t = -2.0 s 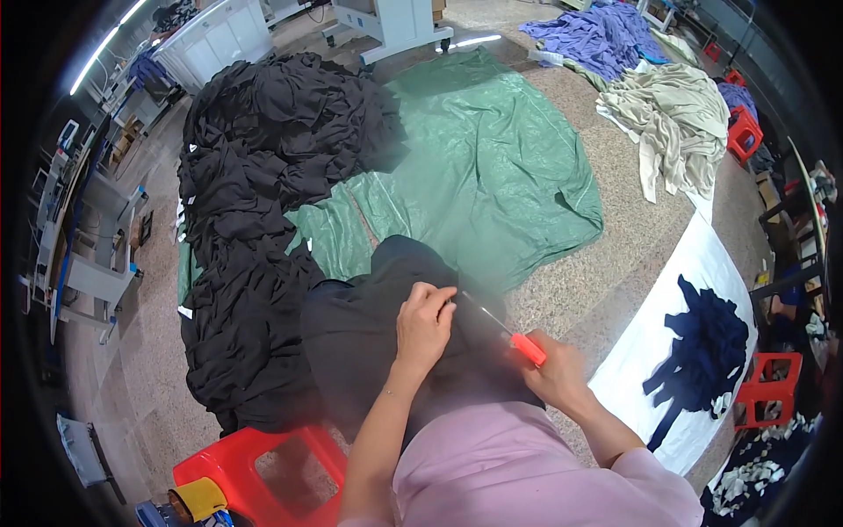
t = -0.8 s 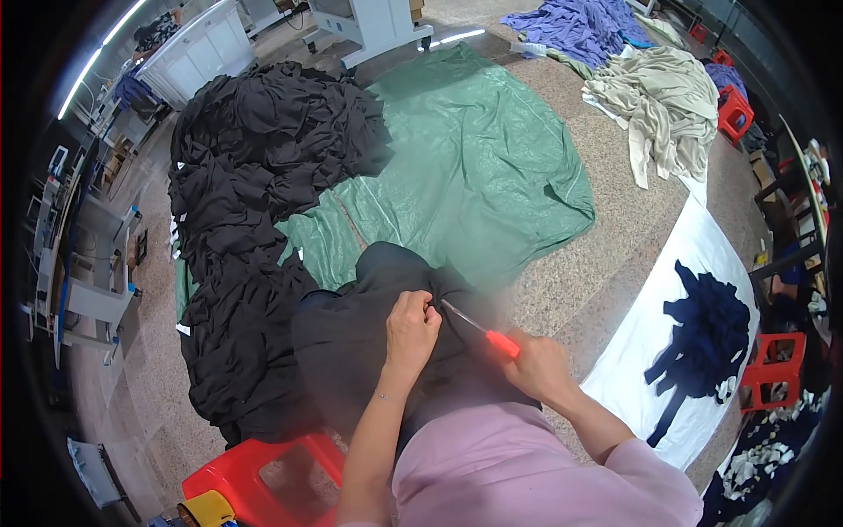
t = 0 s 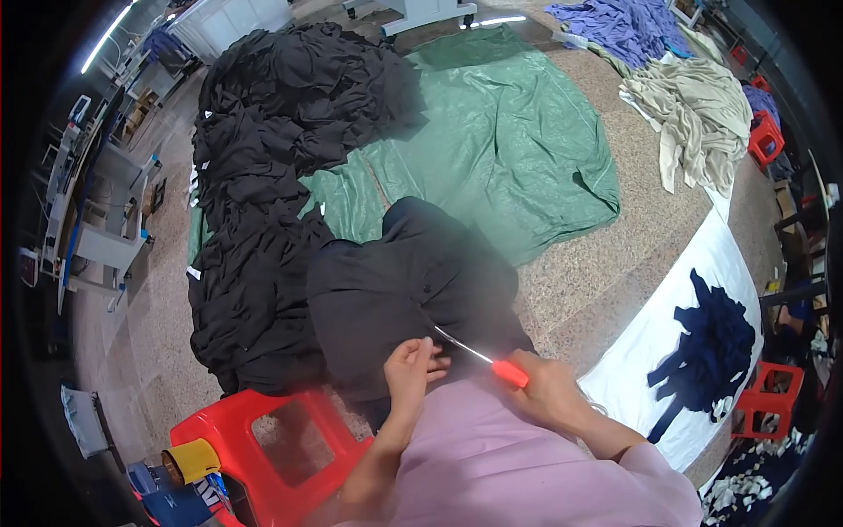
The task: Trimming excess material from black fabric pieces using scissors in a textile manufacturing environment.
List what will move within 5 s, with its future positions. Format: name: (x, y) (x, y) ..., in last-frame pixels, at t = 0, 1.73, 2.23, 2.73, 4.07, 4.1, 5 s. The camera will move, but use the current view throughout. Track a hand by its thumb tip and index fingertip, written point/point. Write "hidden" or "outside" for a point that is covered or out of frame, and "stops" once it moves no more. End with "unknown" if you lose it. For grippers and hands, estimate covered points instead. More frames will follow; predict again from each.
red-handled thread trimmer: (504, 370) (576, 297) (552, 295) (540, 329) (539, 346) (538, 346) (516, 336)
black fabric garment: (395, 303) (346, 327) (340, 332) (394, 311) (438, 323) stops
left hand: (428, 339)/(434, 343) (212, 374)/(203, 369) (83, 339)/(73, 348) (466, 306)/(473, 293) (479, 289)/(482, 286) (476, 289)/(479, 287) (459, 284)/(462, 279)
right hand: (507, 378)/(510, 365) (560, 304)/(568, 296) (536, 303)/(546, 294) (529, 336)/(540, 331) (530, 352)/(542, 349) (529, 353)/(541, 350) (512, 349)/(524, 347)

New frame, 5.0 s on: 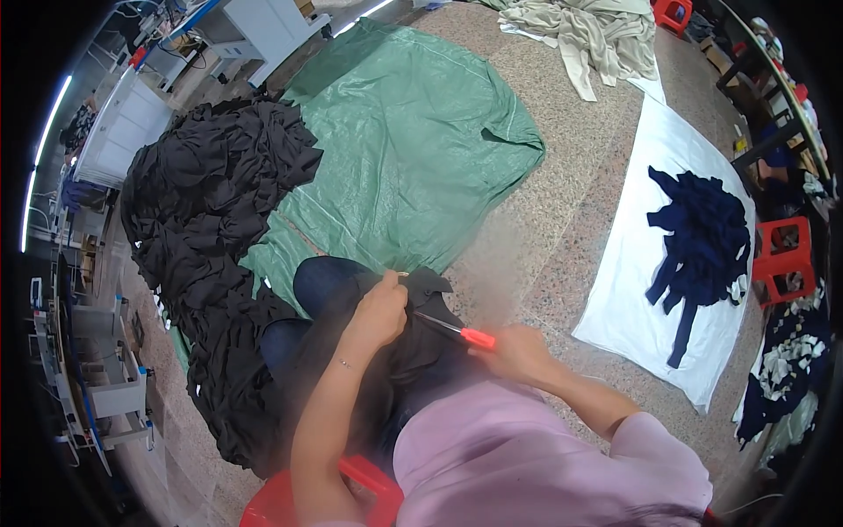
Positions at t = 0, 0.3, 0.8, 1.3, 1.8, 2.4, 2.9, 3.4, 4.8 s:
red-handled thread trimmer: (472, 336) (470, 337) (463, 321) (428, 222) (499, 222) (427, 247) (407, 306) (430, 273) hidden
black fabric garment: (395, 353) (396, 355) (375, 336) (376, 325) (383, 343) (378, 337) (354, 371) (350, 366) (343, 386)
left hand: (398, 308)/(399, 302) (398, 309)/(402, 305) (393, 379)/(378, 365) (344, 353)/(334, 341) (419, 353)/(414, 338) (326, 328)/(314, 315) (407, 334)/(387, 299) (405, 331)/(387, 298) outside
right hand: (471, 351)/(486, 342) (470, 352)/(485, 341) (460, 335)/(457, 312) (435, 236)/(431, 219) (492, 255)/(484, 236) (429, 265)/(418, 251) (397, 317)/(422, 289) (424, 296)/(460, 269) (528, 306)/(525, 295)

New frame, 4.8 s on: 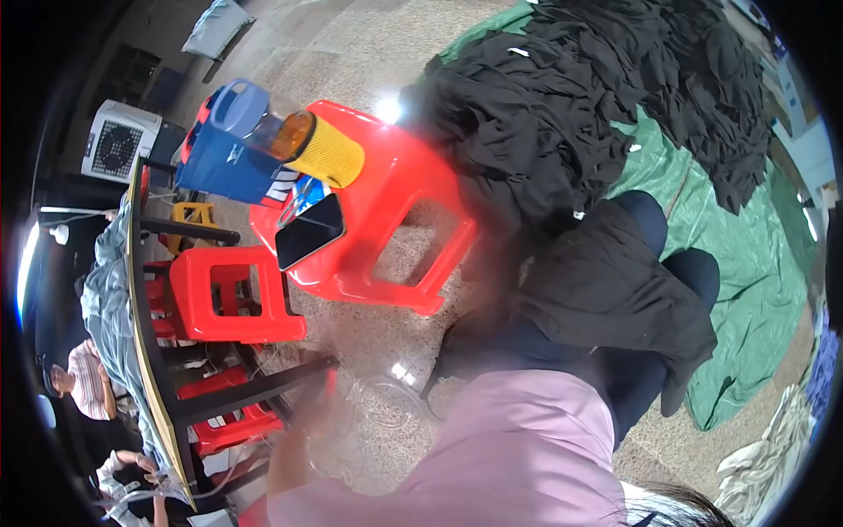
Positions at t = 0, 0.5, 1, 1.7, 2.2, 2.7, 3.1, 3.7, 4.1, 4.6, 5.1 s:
black fabric garment: (609, 290) (609, 290) (609, 290) (655, 325) (637, 336) (651, 329) (656, 311) (647, 314) (635, 321) (629, 323) (634, 330)
left hand: (345, 402)/(341, 407) (372, 301)/(379, 308) (375, 314)/(381, 317) (603, 353)/(639, 301) (634, 335)/(626, 331) (653, 323)/(650, 324) (662, 283)/(662, 289) (630, 327)/(629, 331) (618, 367)/(616, 359) (607, 350)/(608, 346) (622, 342)/(609, 349)
right hand: (602, 421)/(609, 416) (606, 391)/(614, 384) (621, 436)/(631, 435) (680, 392)/(683, 385) (663, 405)/(673, 393) (701, 330)/(710, 325) (651, 332)/(665, 333) (633, 347)/(643, 337) (615, 375)/(623, 369) (617, 352)/(610, 354) (597, 371)/(607, 371)

